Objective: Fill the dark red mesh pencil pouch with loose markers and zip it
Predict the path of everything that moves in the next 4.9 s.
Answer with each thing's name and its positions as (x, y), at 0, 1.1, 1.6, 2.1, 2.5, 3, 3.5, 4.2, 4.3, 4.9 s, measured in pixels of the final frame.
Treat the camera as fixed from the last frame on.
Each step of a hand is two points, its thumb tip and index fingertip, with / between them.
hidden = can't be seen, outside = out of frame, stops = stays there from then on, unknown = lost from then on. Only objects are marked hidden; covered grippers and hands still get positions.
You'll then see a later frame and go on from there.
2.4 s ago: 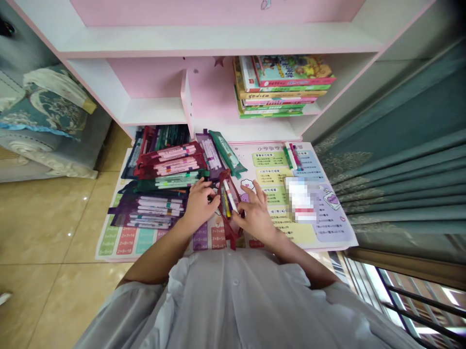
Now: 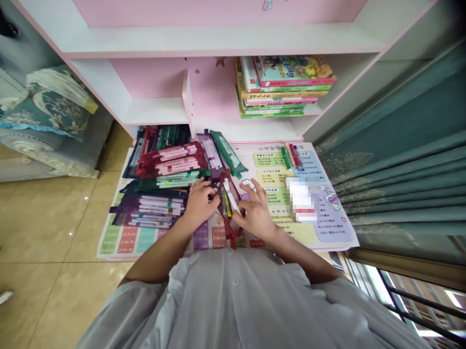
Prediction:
green marker: (286, 158) (286, 158) (285, 158) (263, 168) (229, 200) (225, 199) stops
right hand: (236, 210)/(240, 216) (268, 168)/(271, 170) (284, 165)/(291, 162) (264, 179)/(267, 185) (235, 208)/(239, 213) (225, 207)/(230, 209) unknown

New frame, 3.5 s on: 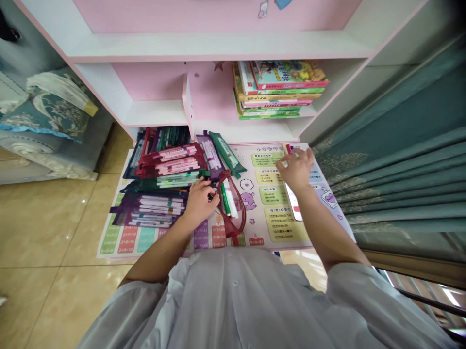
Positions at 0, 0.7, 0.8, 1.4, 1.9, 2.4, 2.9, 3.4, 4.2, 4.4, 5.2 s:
pale yellow marker: (285, 149) (285, 149) (285, 149) (281, 153) (243, 183) (228, 195) (229, 200) stops
magenta marker: (289, 149) (289, 149) (289, 149) (289, 149) (289, 149) (289, 149) (289, 149) (288, 155) (255, 171) (236, 193) (221, 199)

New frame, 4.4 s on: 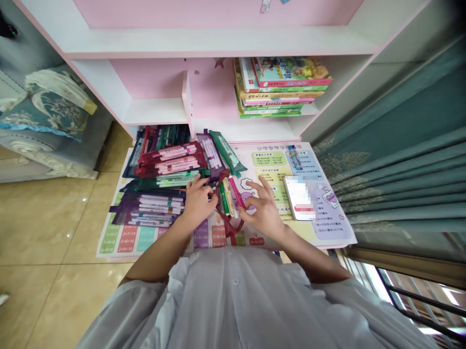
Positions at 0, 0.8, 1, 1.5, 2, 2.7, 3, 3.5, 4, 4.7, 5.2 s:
magenta marker: (237, 193) (222, 199) stops
blue-capped marker: (293, 156) (293, 156) (293, 156) (293, 156) (293, 156) (293, 156) (289, 151) (289, 148) (228, 196) (225, 200) (225, 200)
right hand: (243, 204)/(247, 211) (235, 196)/(240, 200) (275, 165)/(276, 168) (295, 162)/(300, 162) (293, 163)/(297, 162) (293, 164)/(296, 164) (293, 163)/(295, 164) (291, 161)/(292, 161) (234, 206)/(238, 212) (279, 161)/(282, 161) (297, 158)/(302, 160)

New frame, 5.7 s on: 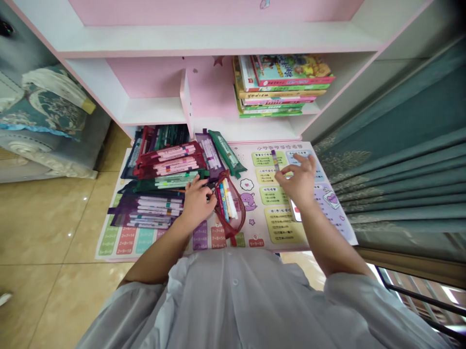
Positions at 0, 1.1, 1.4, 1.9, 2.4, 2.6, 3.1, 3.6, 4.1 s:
dark red mesh pencil pouch: (230, 207) (228, 207) (227, 205) (229, 211) (227, 205) (231, 200) (228, 196) (245, 195) (230, 196)
purple-capped marker: (276, 162) (227, 199) (227, 199) hidden hidden hidden hidden hidden hidden
left hand: (212, 195)/(212, 199) (208, 194)/(214, 197) (207, 194)/(213, 196) (216, 201)/(213, 199) (217, 229)/(214, 224) (207, 212)/(206, 213) (197, 197)/(197, 197) (245, 185)/(241, 188) (262, 185)/(257, 193)
right hand: (275, 174)/(277, 178) (241, 184)/(236, 179) (234, 177)/(224, 171) (234, 178)/(231, 178) (245, 179)/(245, 182) (254, 186)/(254, 187) (257, 191)/(256, 190) stops

